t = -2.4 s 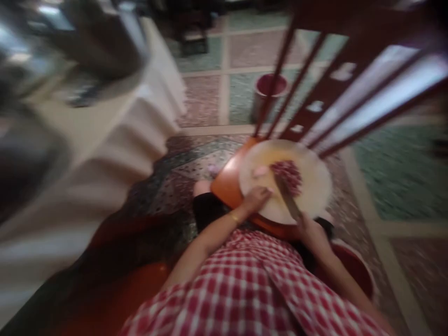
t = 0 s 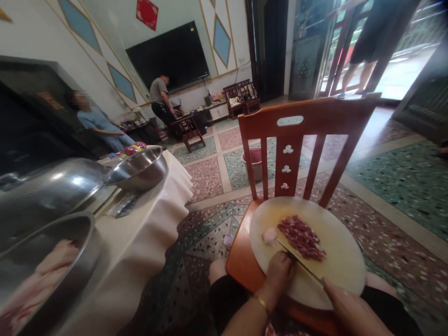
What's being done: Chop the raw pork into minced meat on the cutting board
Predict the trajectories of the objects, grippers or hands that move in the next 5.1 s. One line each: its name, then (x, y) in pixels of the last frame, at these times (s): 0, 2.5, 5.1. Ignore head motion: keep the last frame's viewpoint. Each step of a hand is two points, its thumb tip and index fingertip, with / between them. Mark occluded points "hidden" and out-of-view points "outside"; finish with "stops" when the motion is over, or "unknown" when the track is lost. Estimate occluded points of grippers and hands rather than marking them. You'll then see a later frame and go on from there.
right hand: (339, 299)/(318, 285) (334, 287)/(320, 276) unknown

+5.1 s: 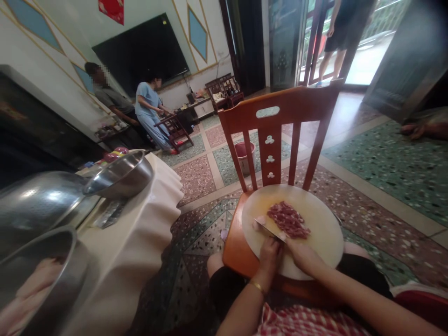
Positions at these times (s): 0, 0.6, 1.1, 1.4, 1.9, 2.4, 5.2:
steel kitchen cleaver: hidden (285, 245) (285, 246) (284, 245) (282, 243) (279, 241) (274, 239)

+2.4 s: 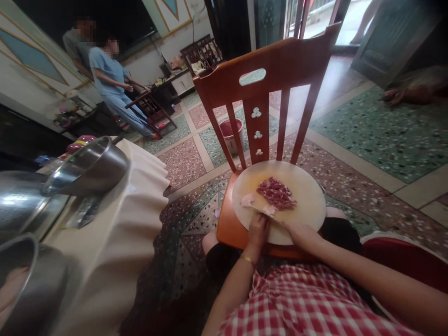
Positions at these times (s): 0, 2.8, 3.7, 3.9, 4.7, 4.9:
steel kitchen cleaver: (268, 216) (263, 215) (275, 214) (269, 217) (266, 218) (258, 216)
right hand: (291, 230)/(282, 223) (287, 229)/(282, 225) (298, 232)/(294, 231) (298, 234)/(294, 233) (293, 235)/(292, 235) (280, 231)/(275, 227)

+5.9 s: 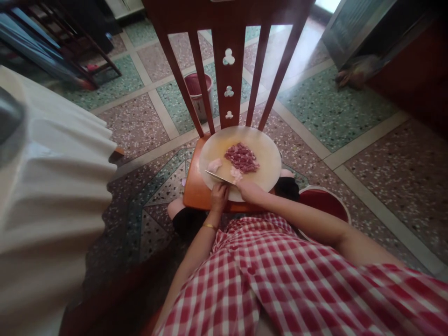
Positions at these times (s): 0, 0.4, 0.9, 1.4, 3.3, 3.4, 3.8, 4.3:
steel kitchen cleaver: (221, 178) (233, 183) (219, 173) (243, 167) (218, 169) (230, 174) (233, 176) (223, 170)
left hand: (227, 188)/(228, 186) (227, 187)/(228, 185) (227, 187)/(228, 186) (220, 169)/(223, 165) (232, 181)/(234, 176) stops
right hand: (243, 189)/(240, 188) (247, 194)/(248, 194) (233, 186)/(232, 179) (260, 182)/(260, 182) (239, 180)/(235, 175) (249, 185)/(244, 181) (253, 188)/(250, 187) (244, 182)/(238, 177)

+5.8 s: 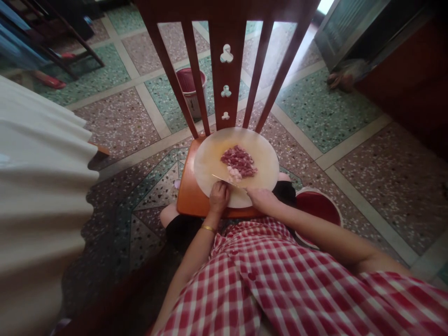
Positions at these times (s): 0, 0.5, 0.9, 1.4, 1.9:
steel kitchen cleaver: (230, 184) (231, 181) (232, 180) (211, 175) (215, 176)

